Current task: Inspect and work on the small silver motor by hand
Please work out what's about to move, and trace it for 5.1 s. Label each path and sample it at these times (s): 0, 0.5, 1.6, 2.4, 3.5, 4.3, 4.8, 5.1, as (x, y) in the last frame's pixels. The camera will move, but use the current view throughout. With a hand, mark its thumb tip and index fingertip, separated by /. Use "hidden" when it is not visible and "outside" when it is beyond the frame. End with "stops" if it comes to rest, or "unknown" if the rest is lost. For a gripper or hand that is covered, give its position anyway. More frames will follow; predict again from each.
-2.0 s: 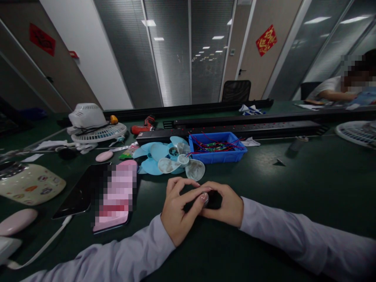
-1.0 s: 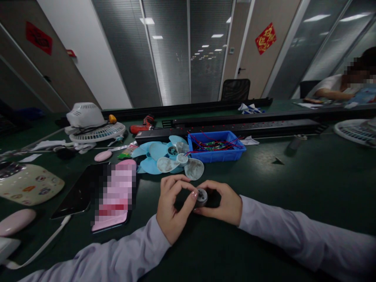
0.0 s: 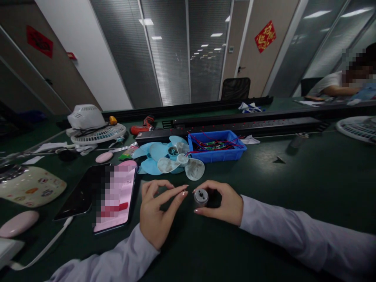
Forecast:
left hand: (181, 193)/(185, 186) (197, 194)/(204, 188) (181, 198)/(185, 192) (198, 193)/(204, 188) (176, 204)/(182, 195) (199, 193)/(207, 188) (201, 195)/(208, 190) (184, 196)/(189, 188)

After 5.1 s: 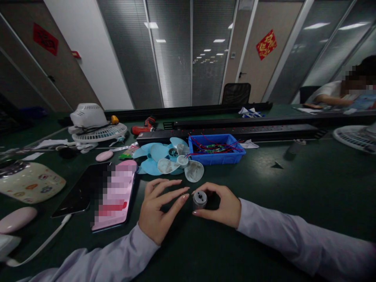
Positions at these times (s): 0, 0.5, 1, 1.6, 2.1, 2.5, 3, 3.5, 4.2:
left hand: (183, 197)/(188, 189) (186, 191)/(191, 186) (196, 194)/(207, 190) (189, 193)/(196, 187) (181, 198)/(186, 190) (197, 194)/(205, 188) (202, 195)/(208, 191) (201, 197)/(206, 191) (202, 194)/(206, 194)
right hand: (195, 216)/(194, 196) (195, 215)/(195, 197) (195, 215)/(194, 198) (195, 216)/(195, 198) (195, 216)/(193, 197) (195, 214)/(195, 196) (195, 214)/(196, 200) (208, 205)/(201, 183) (206, 200)/(199, 192)

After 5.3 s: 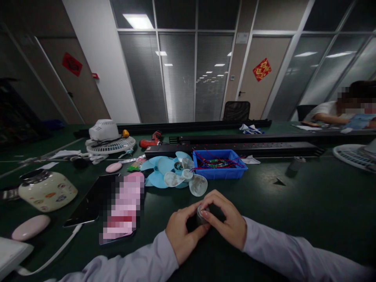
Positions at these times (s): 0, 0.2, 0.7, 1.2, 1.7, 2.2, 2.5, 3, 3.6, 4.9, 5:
right hand: (204, 212)/(201, 212) (204, 211)/(202, 211) (212, 205)/(210, 207) (230, 224)/(229, 224) (235, 226)/(219, 222) (228, 217)/(220, 211) (210, 207)/(205, 203) (207, 208)/(204, 206) (209, 213)/(202, 206) (204, 210)/(210, 206) (201, 210)/(210, 203)

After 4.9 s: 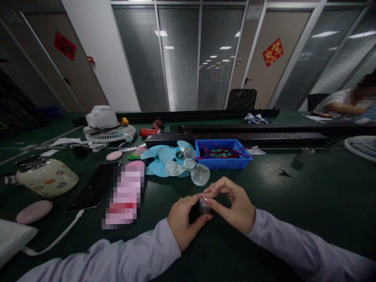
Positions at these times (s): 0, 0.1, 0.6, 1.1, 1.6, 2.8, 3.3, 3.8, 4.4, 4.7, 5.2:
right hand: (206, 200)/(212, 195) (204, 200)/(212, 193) (228, 217)/(240, 214) (233, 229)/(230, 218) (208, 197)/(203, 197) (211, 204)/(204, 200) (205, 199)/(204, 199) (204, 201)/(203, 200) (234, 224)/(232, 221) (234, 231)/(227, 213) (213, 198)/(212, 201)

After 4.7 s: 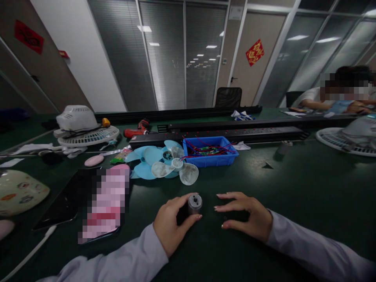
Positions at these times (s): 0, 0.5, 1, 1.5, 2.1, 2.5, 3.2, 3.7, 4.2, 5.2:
right hand: (223, 227)/(216, 209) (201, 197)/(199, 200) (197, 199)/(195, 200) (195, 198)/(206, 199) (222, 229)/(225, 223) (214, 197)/(224, 203) (197, 199)/(202, 203) (194, 200)/(211, 204) (213, 201)/(232, 204) (205, 196)/(217, 210)

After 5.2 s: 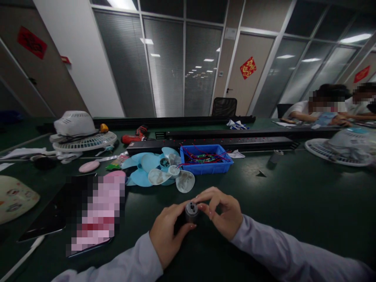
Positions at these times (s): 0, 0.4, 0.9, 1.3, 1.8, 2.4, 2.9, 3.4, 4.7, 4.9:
right hand: (200, 203)/(211, 218) (193, 206)/(204, 216) (189, 208)/(208, 209) (216, 218)/(229, 209) (221, 230)/(224, 224) (194, 207)/(203, 213) (190, 211)/(204, 209) (196, 207)/(214, 209) (197, 205)/(209, 218) (194, 207)/(202, 220)

